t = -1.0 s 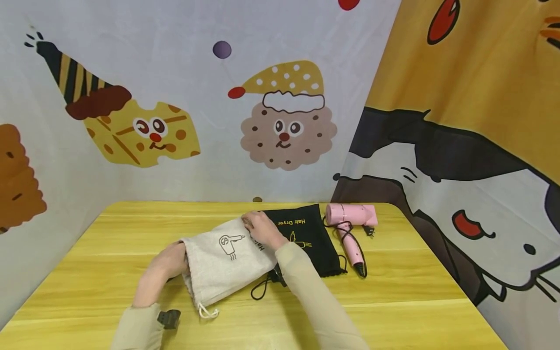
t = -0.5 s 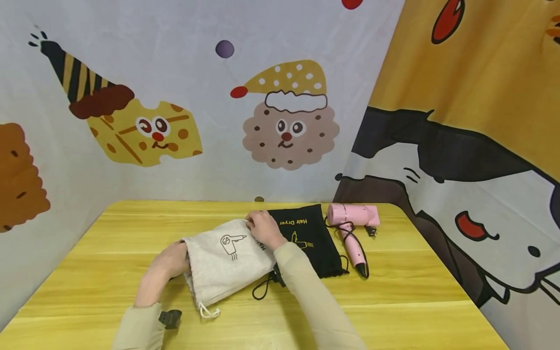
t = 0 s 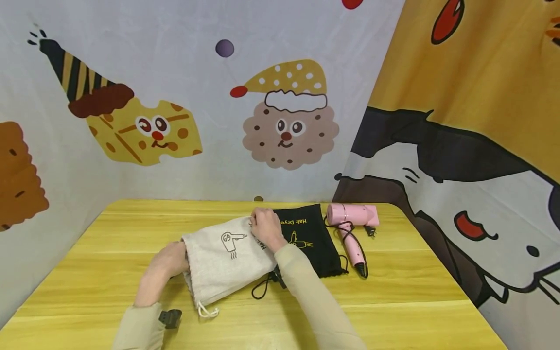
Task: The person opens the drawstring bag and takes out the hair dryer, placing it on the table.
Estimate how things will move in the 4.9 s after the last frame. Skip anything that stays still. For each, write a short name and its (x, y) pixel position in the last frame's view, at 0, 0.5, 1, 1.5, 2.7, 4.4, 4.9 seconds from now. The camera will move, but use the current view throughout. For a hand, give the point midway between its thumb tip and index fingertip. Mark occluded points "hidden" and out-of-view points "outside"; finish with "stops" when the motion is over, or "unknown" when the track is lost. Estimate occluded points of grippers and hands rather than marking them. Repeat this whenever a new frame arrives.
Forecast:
beige drawstring bag: (227, 259) (228, 255) (234, 248) stops
left hand: (190, 260) (188, 258) (184, 263) (188, 255) (190, 257) (172, 264) unknown
right hand: (252, 219) (258, 216) (266, 212) (261, 217) (252, 240) stops

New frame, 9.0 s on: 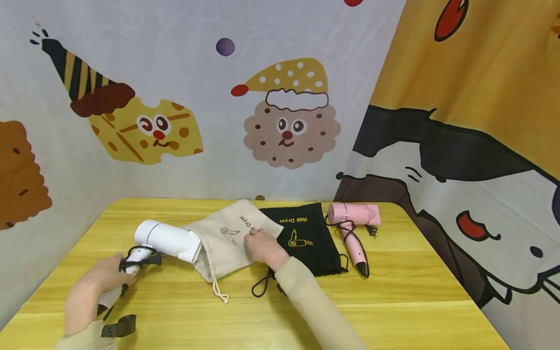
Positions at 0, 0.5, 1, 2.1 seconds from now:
beige drawstring bag: (230, 239) (225, 244) (225, 244) (224, 251)
right hand: (250, 252) (251, 248) (241, 262) (248, 255)

